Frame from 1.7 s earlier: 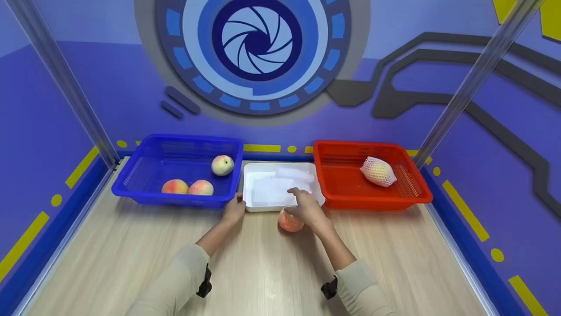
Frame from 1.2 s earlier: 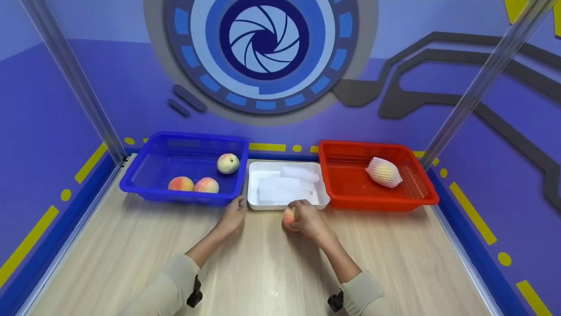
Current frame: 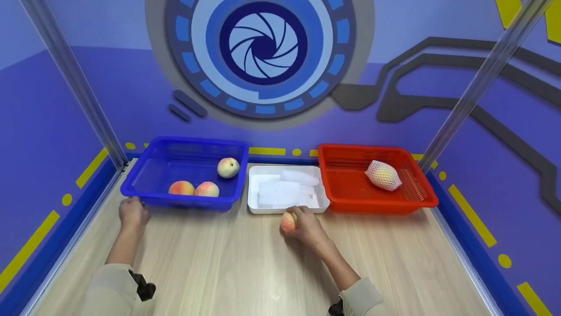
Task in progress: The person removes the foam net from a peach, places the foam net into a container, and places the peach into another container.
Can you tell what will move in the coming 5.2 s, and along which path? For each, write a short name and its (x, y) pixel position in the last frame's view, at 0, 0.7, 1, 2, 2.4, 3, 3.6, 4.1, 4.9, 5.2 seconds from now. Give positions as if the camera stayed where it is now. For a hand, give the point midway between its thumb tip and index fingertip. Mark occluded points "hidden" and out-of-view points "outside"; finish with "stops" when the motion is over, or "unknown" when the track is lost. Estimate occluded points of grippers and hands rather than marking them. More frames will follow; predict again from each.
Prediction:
pink-yellow peach: (289, 223) (289, 224) (289, 224) (299, 223) (296, 219) (288, 208) (284, 202) (268, 190) (259, 189) (245, 187)
blue plastic basket: (188, 174) (188, 173) (190, 175) (198, 174) stops
right hand: (290, 225) (289, 225) (289, 225) (299, 226) (296, 222) (287, 211) (284, 204) (267, 193) (259, 192) (245, 188)

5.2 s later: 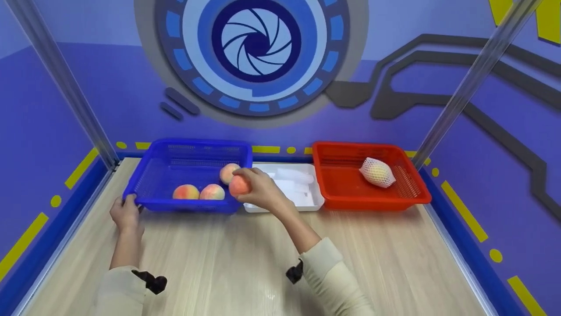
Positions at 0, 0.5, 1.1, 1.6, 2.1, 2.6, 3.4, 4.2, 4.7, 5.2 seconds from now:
pink-yellow peach: (239, 186) (219, 184) (221, 191) (215, 187) (218, 191) (219, 192) (227, 193) stops
left hand: (140, 197) (139, 199) (139, 199) (139, 199) (139, 198) (139, 199) (138, 197) (160, 191) (190, 195) (216, 196)
right hand: (240, 187) (218, 189) (222, 195) (214, 190) (217, 193) (218, 195) (256, 194) (288, 202) (301, 205) (318, 198)

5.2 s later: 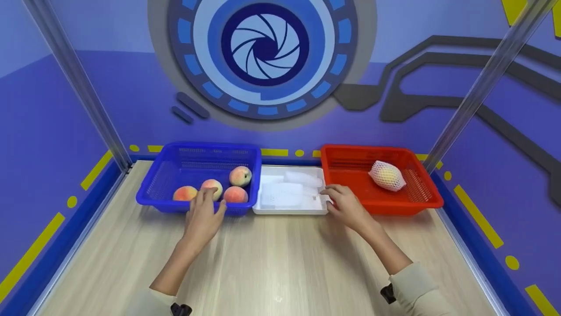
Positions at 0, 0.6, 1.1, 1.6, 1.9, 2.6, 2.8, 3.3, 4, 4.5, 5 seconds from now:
pink-yellow peach: (387, 176) (387, 176) (387, 176) (387, 176) (387, 176) (387, 176) (386, 176) (386, 175) (381, 182) (374, 185) (369, 186)
white foam net: (386, 176) (386, 176) (386, 176) (386, 176) (386, 176) (386, 176) (385, 176) (384, 175) (380, 183) (372, 185) (367, 186)
left hand: (225, 198) (242, 198) (262, 201) (291, 207) (316, 204) (337, 191) stops
right hand: (326, 201) (349, 194) (365, 196) (372, 194) (375, 195) (387, 187) (396, 177) (392, 177) (387, 182) (377, 181) (371, 182)

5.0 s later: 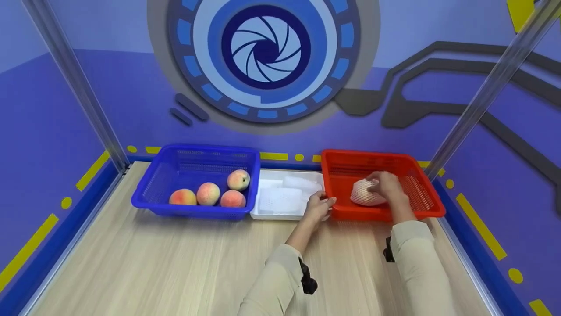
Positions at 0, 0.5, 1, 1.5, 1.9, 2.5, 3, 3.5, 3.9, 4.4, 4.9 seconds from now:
pink-yellow peach: (369, 193) (372, 196) (372, 197) (373, 197) (375, 190) (360, 181) (351, 181) (343, 186) (329, 207) (306, 237) (299, 250)
white foam net: (367, 193) (369, 195) (369, 198) (370, 198) (373, 191) (358, 183) (348, 182) (341, 189) (326, 210) (304, 241) (296, 252)
left hand: (337, 200) (336, 200) (337, 200) (336, 200) (336, 202) (335, 203) (336, 202) (333, 200) (309, 209) (284, 210) (268, 213)
right hand: (371, 188) (375, 195) (373, 197) (377, 197) (380, 192) (361, 185) (353, 184) (347, 189) (329, 209) (308, 238) (304, 251)

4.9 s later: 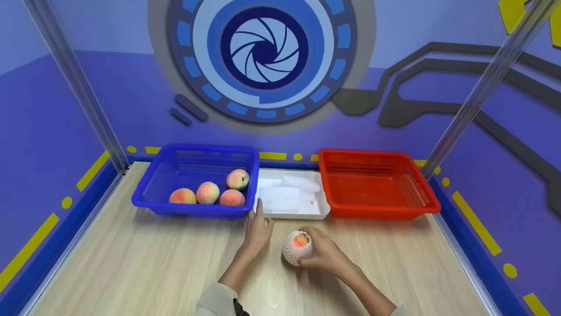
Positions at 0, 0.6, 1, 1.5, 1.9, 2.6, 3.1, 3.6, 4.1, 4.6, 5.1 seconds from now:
pink-yellow peach: (298, 247) (298, 246) (298, 247) (297, 248) (299, 249) (298, 235) stops
white foam net: (295, 249) (295, 248) (295, 248) (295, 249) (298, 249) (297, 232) (297, 232) (296, 231) (297, 230) (303, 216) (293, 186)
left hand: (268, 212) (262, 208) (255, 203) stops
right hand: (303, 248) (304, 248) (304, 247) (300, 248) (302, 246) (309, 223) (301, 226) (301, 227) (308, 227) (313, 207) (310, 178)

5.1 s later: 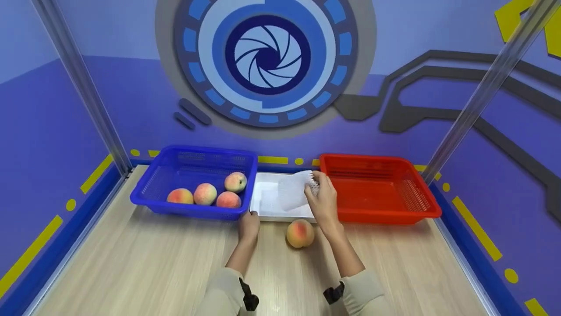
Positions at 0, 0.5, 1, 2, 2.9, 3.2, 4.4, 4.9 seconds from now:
white foam net: (295, 190) (283, 172) (282, 188) stops
left hand: (255, 211) (256, 212) (256, 211) (256, 211) (257, 213) (255, 210) (130, 212) (134, 197)
right hand: (312, 182) (299, 168) (296, 188) (289, 195) (291, 198) (294, 208) (299, 235) (301, 234)

